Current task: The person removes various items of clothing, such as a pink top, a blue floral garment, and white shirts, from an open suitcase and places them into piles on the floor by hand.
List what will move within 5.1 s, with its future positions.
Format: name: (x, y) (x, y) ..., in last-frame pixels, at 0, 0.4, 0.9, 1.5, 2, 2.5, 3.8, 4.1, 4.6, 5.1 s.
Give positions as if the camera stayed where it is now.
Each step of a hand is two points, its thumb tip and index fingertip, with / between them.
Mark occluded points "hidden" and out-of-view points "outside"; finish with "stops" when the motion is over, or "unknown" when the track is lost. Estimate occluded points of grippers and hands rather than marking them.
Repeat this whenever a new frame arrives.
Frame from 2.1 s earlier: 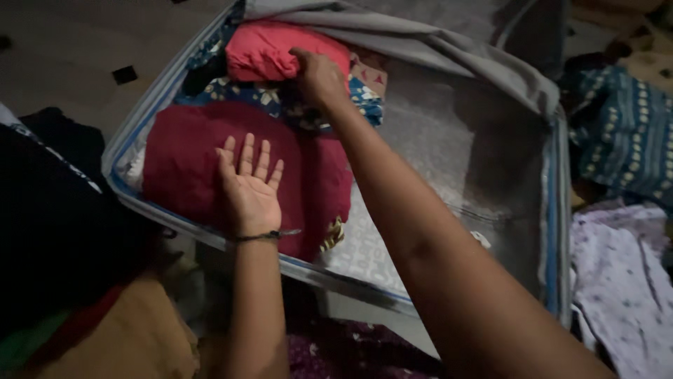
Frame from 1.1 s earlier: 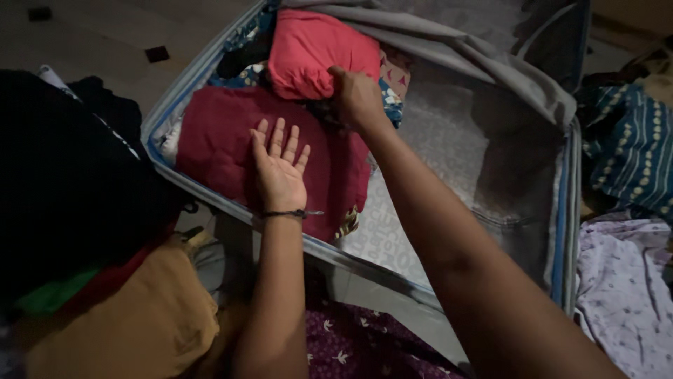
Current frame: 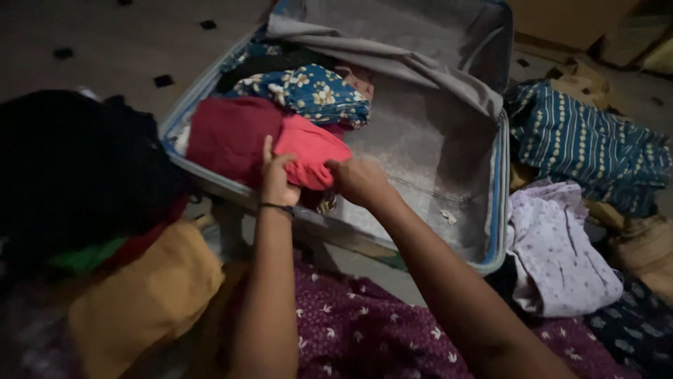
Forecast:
coral pink top: (311, 153) (304, 202) (166, 204) (136, 272) (147, 279) (150, 254) stops
blue floral garment: (310, 93) (310, 93) (310, 93) (310, 93) (310, 93) (310, 93) (276, 23) (282, 48) (278, 67) (286, 73)
left hand: (293, 153)/(271, 131) (289, 212)/(284, 184) (165, 187)/(145, 143) (179, 244)/(153, 218) (189, 222)/(165, 207) (266, 121)/(256, 112) (284, 132)/(264, 128) (283, 130)/(263, 120) (282, 130)/(255, 123) (307, 129)/(287, 107)
right hand: (335, 180)/(328, 166) (340, 238)/(332, 201) (246, 194)/(218, 178) (223, 309)/(191, 278) (222, 267)/(208, 235) (347, 128)/(347, 105) (307, 6)/outside (306, 7)/outside (303, 67)/(321, 26) (315, 82)/(304, 70)

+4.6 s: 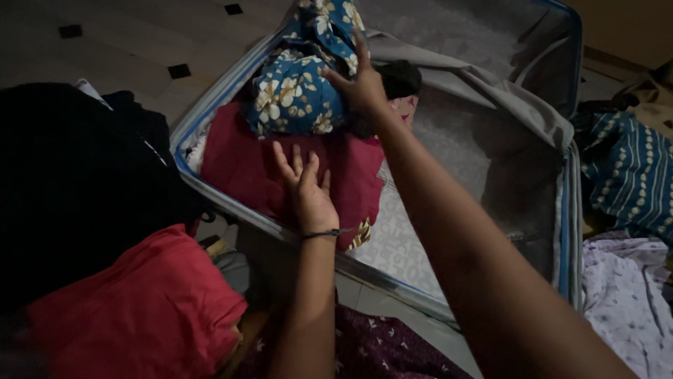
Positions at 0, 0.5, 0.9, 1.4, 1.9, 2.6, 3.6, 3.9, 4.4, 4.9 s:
blue floral garment: (305, 79) (315, 88) (360, 105) (350, 109) (341, 121) (504, 167) (462, 183) (409, 183) (421, 183) (650, 173)
left hand: (309, 159)/(276, 145) (338, 161)/(315, 131) (344, 163)/(310, 135) (340, 164)/(311, 138) (341, 161)/(308, 136) (510, 230)/(460, 142) (412, 192)/(403, 157) (412, 181)/(411, 170) (403, 178)/(402, 167) (593, 232)/(558, 149)
right hand: (332, 81)/(358, 36) (346, 101)/(335, 85) (389, 136)/(395, 123) (359, 136)/(354, 67) (365, 129)/(370, 109) (529, 196)/(528, 155) (544, 99)/(529, 85) (488, 104)/(499, 64) (451, 208)/(480, 143) (648, 192)/outside

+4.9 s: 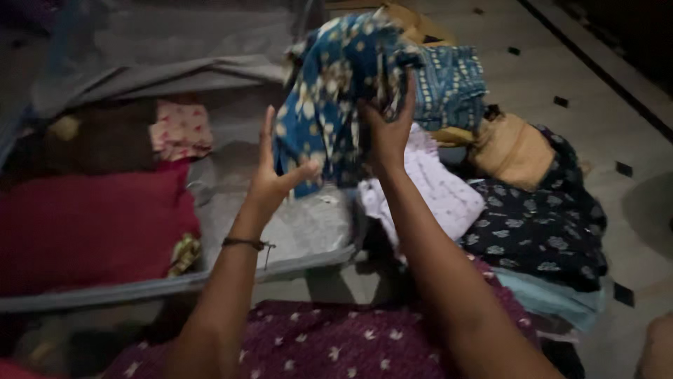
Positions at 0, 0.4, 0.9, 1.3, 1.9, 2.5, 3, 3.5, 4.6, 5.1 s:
blue floral garment: (342, 95) (416, 50) (417, 77) stops
maroon garment: (93, 232) (93, 232) (93, 232) (93, 232) (93, 232) (93, 232) (93, 232) (34, 226) (115, 182) (317, 188)
left hand: (314, 164)/(271, 107) (383, 89)/(393, 42) (375, 113)/(371, 90) (359, 192)/(353, 158) (232, 288)/(207, 276) (235, 302)/(198, 285) (198, 264)/(182, 246) (104, 231)/(82, 202) (22, 195)/(15, 164) (244, 207)/(241, 179)
right hand: (361, 107)/(408, 69) (429, 48)/(468, 65) (407, 86)/(449, 87) (369, 136)/(411, 121) (331, 221)/(326, 200) (265, 312)/(255, 278) (283, 303)/(250, 269) (268, 316)/(245, 277) (272, 278)/(278, 224) (338, 201)/(353, 168)

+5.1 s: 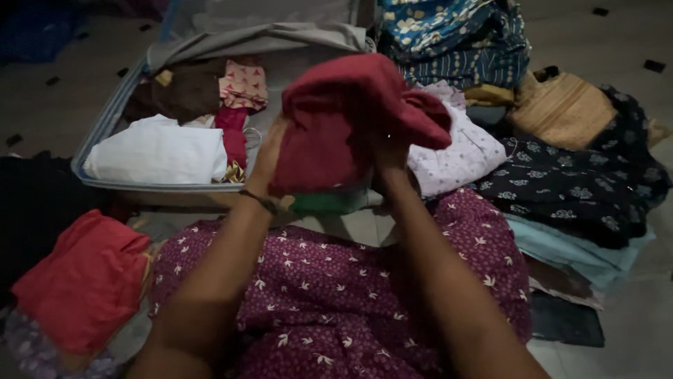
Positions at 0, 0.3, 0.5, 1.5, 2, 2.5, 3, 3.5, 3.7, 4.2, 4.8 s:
maroon garment: (347, 121) (321, 112) (348, 161) (342, 176) (329, 172) (346, 177) (351, 176) (347, 173) (342, 172) (332, 164) (331, 164)
left hand: (294, 134)/(294, 116) (253, 79)/(272, 69) (261, 129)/(294, 124) (262, 156)/(265, 147) (247, 158)/(249, 152) (265, 164)/(261, 160) (258, 165)/(262, 157) (249, 165)/(253, 163) (246, 161)/(250, 155) (257, 143)/(249, 123) (265, 137)/(255, 98)
right hand: (364, 132)/(380, 107) (405, 101)/(416, 78) (403, 109)/(400, 106) (332, 177)/(332, 154) (316, 180)/(318, 157) (330, 188)/(329, 167) (264, 205)/(250, 169) (257, 248)/(231, 219) (262, 240)/(239, 207) (323, 174)/(317, 142) (357, 119)/(355, 100)

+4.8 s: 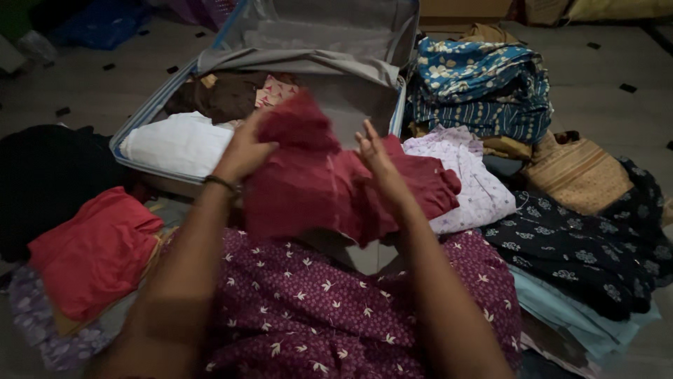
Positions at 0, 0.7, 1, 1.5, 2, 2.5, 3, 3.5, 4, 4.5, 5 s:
maroon garment: (336, 181) (243, 189) (251, 177) (331, 176) (335, 178) (322, 173) (357, 164) (542, 160) (565, 239) stops
left hand: (277, 145)/(273, 107) (185, 153)/(174, 135) (256, 114)/(254, 97) (275, 141)/(258, 128) (253, 154)/(314, 145) (255, 133)/(290, 122) (302, 146)/(291, 130) (479, 164)/(479, 116) (499, 243)/(499, 243) (306, 162)/(295, 129) (275, 186)/(269, 183)
right hand: (369, 142)/(369, 124) (312, 185)/(310, 165) (343, 148)/(327, 138) (346, 154)/(351, 115) (376, 132)/(384, 90) (391, 134)/(366, 134) (388, 139)/(378, 136) (600, 135)/(614, 126) (572, 228)/(590, 215) (370, 162)/(380, 130) (320, 211)/(318, 195)

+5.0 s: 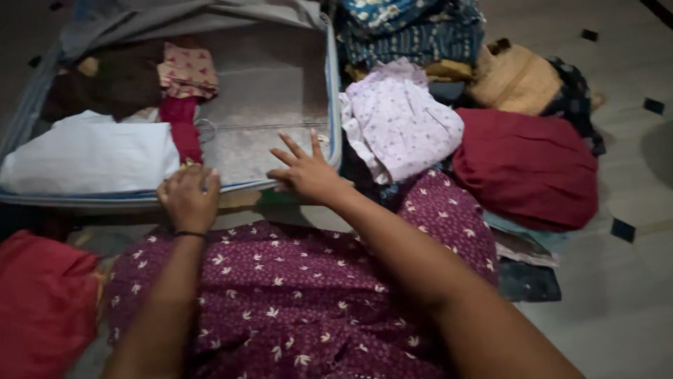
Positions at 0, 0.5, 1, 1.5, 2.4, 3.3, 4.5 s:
white shirt: (90, 156) (90, 156) (90, 156) (90, 156) (124, 156) (119, 134) (120, 141)
left hand: (217, 175)/(210, 174) (184, 175)/(151, 143) (182, 187)/(154, 169) (199, 188)/(175, 174) (30, 185)/(46, 170) (58, 155)/(71, 146) (33, 167)/(43, 168)
right hand: (277, 191)/(270, 174) (222, 207)/(212, 161) (214, 201)/(198, 185) (216, 209)/(202, 186) (105, 174)/(106, 147) (123, 129)/(128, 116) (157, 150)/(161, 132)

